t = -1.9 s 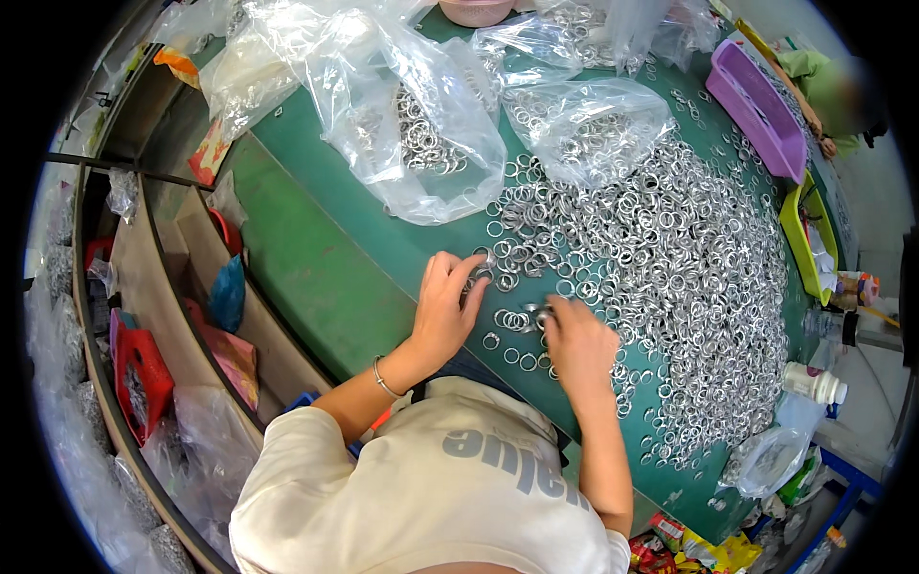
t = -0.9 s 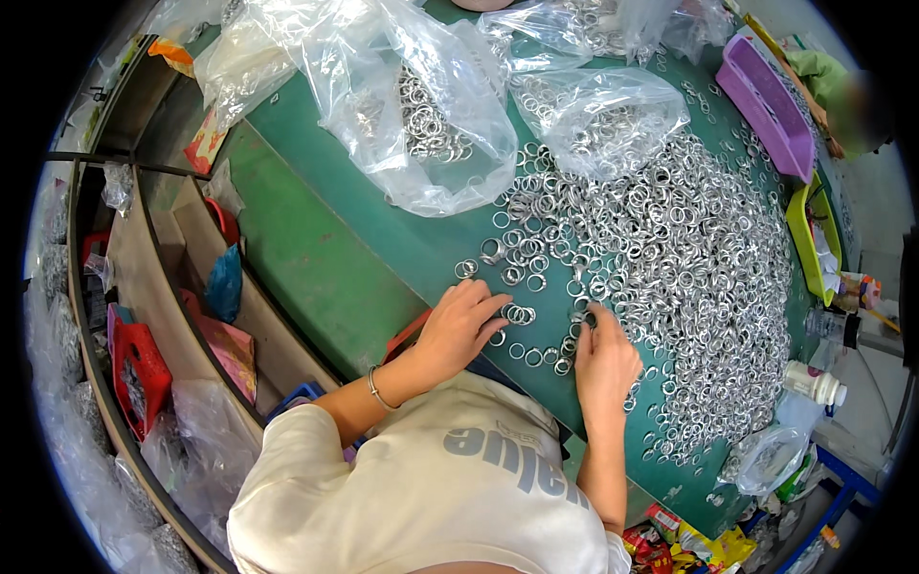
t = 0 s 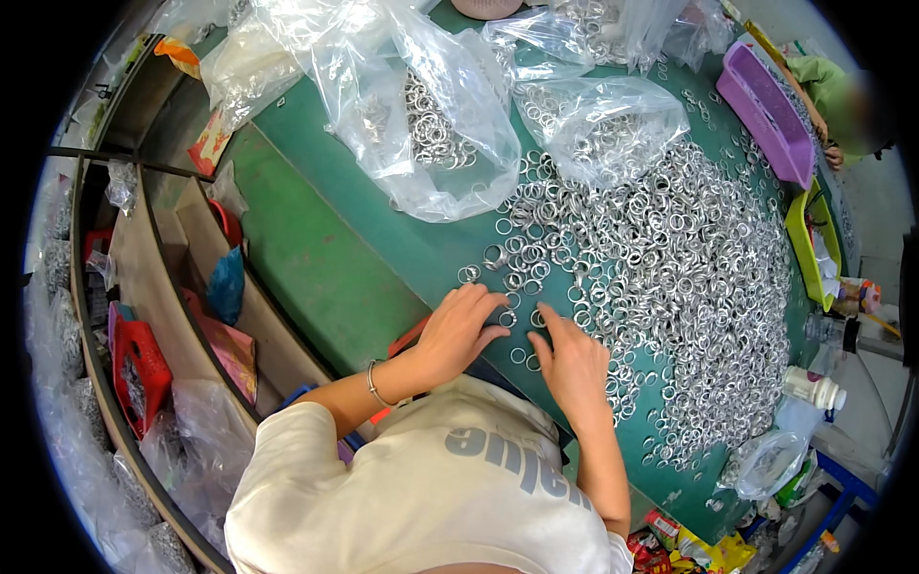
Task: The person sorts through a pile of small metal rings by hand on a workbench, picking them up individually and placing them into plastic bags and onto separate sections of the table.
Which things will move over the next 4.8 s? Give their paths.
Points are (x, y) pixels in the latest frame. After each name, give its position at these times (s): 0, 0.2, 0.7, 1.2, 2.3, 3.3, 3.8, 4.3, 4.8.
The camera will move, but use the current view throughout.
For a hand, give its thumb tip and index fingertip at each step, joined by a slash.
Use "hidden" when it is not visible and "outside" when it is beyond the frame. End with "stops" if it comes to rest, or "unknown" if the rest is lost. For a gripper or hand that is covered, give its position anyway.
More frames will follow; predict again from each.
handful of silver metal rings: hidden hidden hidden hidden hidden hidden (621, 277) (593, 288) (567, 274)
handful of silver metal rings: (505, 310) (506, 313) hidden hidden hidden (506, 226) hidden hidden hidden
left hand: (503, 337)/(504, 304) (507, 336)/(515, 305) (519, 326)/(529, 310) (543, 351)/(546, 332) (521, 255)/(525, 243) (519, 232)/(518, 223) (524, 260)/(528, 248) (510, 259)/(518, 243) (493, 246)/(500, 232)
right hand: (540, 336)/(546, 310) (558, 329)/(565, 308) (580, 342)/(578, 335) (578, 298)/(587, 280) (550, 278)/(555, 267) (561, 248)/(559, 236) (629, 246)/(616, 262) (563, 271)/(560, 263) (562, 276)/(565, 268)

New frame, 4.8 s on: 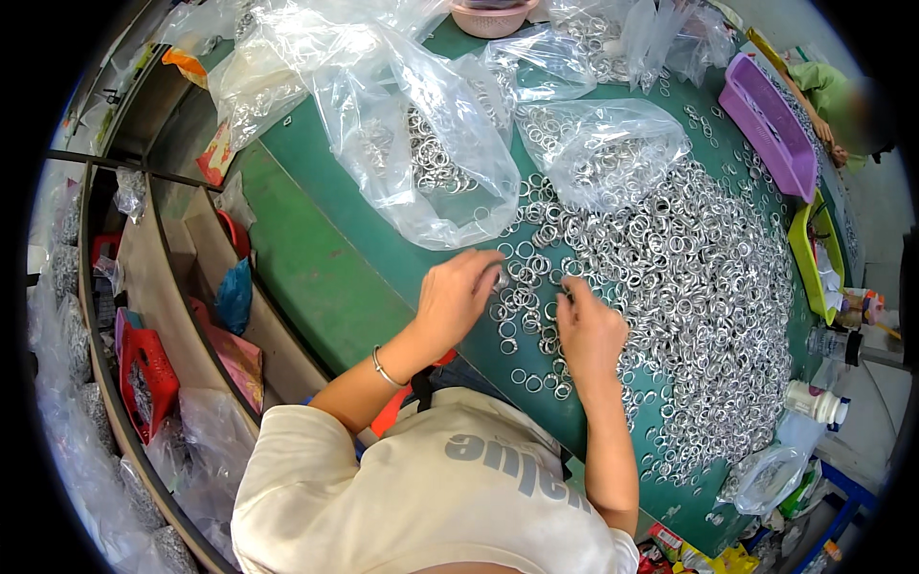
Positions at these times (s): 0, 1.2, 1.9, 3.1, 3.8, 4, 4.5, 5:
handful of silver metal rings: (569, 296) hidden hidden (622, 326) (630, 336) (632, 337) (639, 338) (629, 374)
handful of silver metal rings: hidden hidden (505, 272) hidden hidden (534, 249) hidden hidden
left hand: (496, 268)/(503, 254) (514, 242)/(515, 230) (518, 242)/(514, 266) (536, 269)/(536, 263) (546, 277)/(548, 268) (537, 258)/(537, 246) (584, 276)/(583, 259) (563, 283)/(571, 271)
right hand: (564, 297)/(567, 289) (547, 275)/(546, 264) (566, 323)/(566, 297) (614, 295)/(609, 289) (629, 297)/(626, 308) (571, 283)/(576, 273) (652, 323)/(644, 316) (635, 342)/(618, 340)

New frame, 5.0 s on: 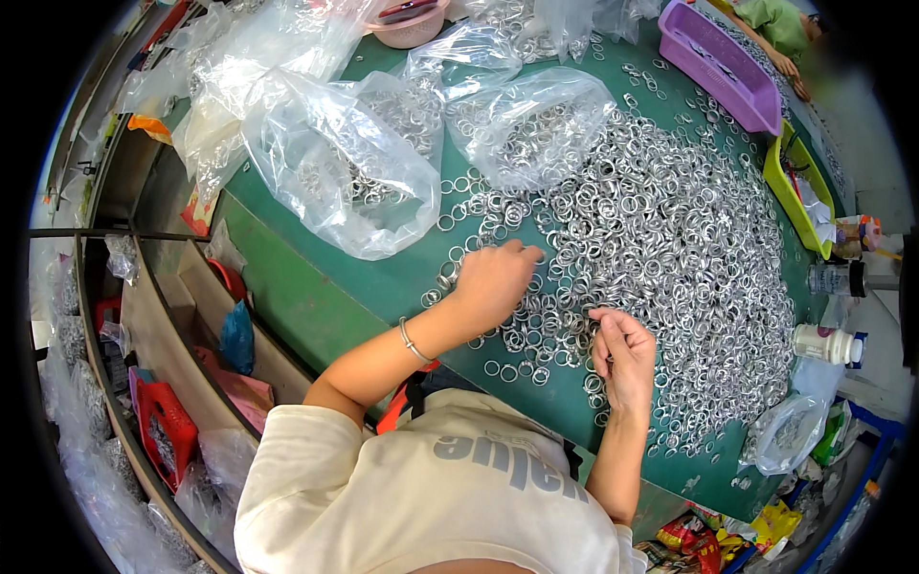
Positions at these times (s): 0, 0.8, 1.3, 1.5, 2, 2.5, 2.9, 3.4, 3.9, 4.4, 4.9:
handful of silver metal rings: (606, 349) hidden hidden hidden (613, 346) (582, 334) hidden hidden hidden hidden (649, 374)
handful of silver metal rings: hidden hidden hidden hidden (524, 260) (522, 261) hidden hidden hidden hidden (559, 297)
left hand: (525, 268)/(531, 255) (545, 262)/(554, 246) (505, 257)/(521, 245) (535, 267)/(535, 255) (551, 278)/(547, 275) (541, 272)/(534, 264) (535, 241)/(541, 221) (549, 307)/(562, 293) (556, 338)/(572, 327) (572, 301)/(579, 288) (573, 302)/(570, 296)

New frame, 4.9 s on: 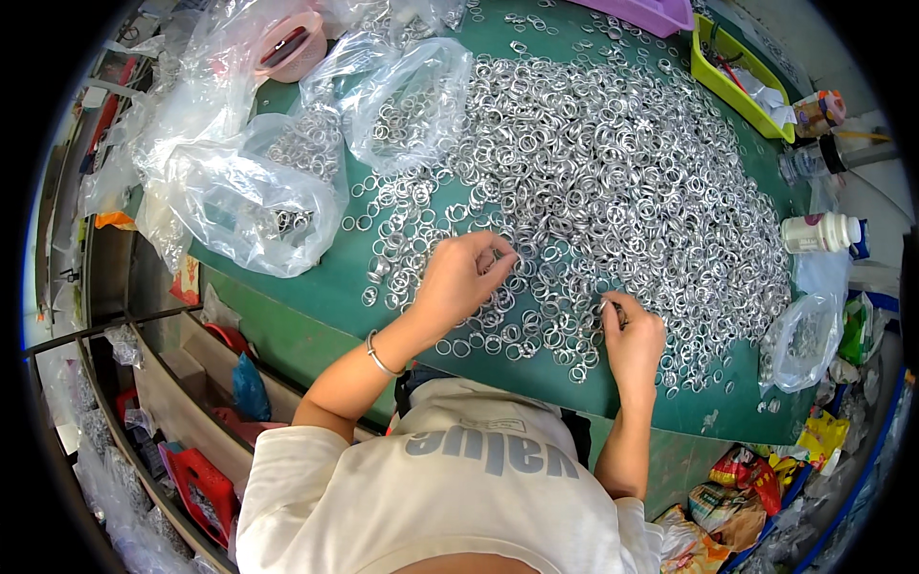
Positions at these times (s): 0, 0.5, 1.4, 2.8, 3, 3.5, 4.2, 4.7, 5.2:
handful of silver metal rings: (619, 314) (631, 339) (672, 395) hidden hidden hidden hidden (698, 369) (663, 363)
handful of silver metal rings: (491, 260) (541, 304) hidden hidden hidden hidden hidden hidden hidden
left hand: (507, 261)/(502, 256) (558, 307)/(553, 301) (599, 364)/(605, 350) (619, 348)/(628, 337) (616, 346)/(624, 335) (612, 342)/(610, 335) (612, 340)/(610, 332) (608, 319)/(612, 309) (581, 354)/(593, 342)
right hand: (604, 303)/(605, 300) (612, 325)/(618, 330) (664, 372)/(655, 371) (687, 361)/(690, 350) (672, 367)/(674, 358) (661, 344)/(669, 349) (653, 336)/(660, 338) (713, 352)/(705, 347) (645, 344)/(636, 360)

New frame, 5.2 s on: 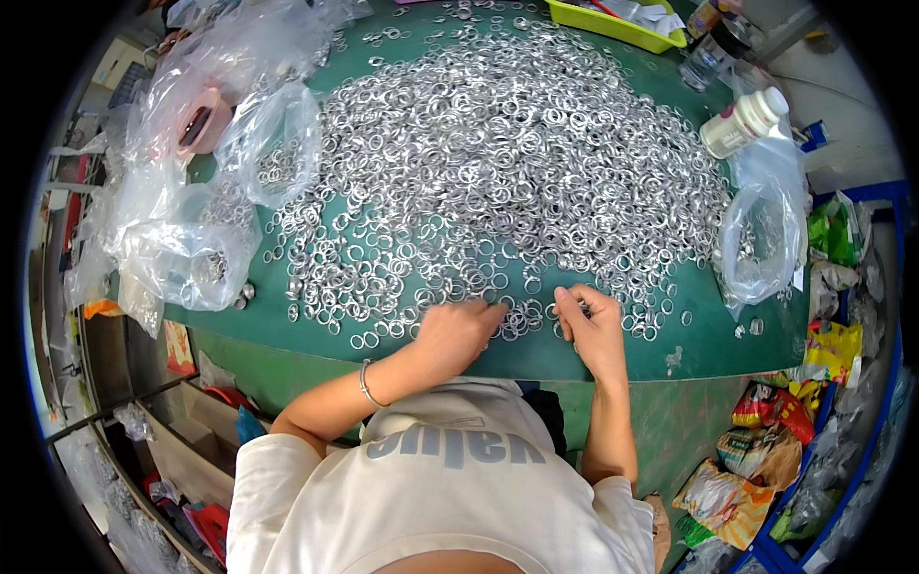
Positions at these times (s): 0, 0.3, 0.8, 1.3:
handful of silver metal rings: (584, 309) (549, 305) hidden hidden
left hand: (494, 321)/(504, 306) (469, 293)/(473, 269) (447, 277)/(449, 253) (427, 277)/(429, 257)
right hand: (557, 294)/(554, 313) (526, 300)/(518, 288) (486, 283)/(473, 258) (483, 272)/(466, 245)

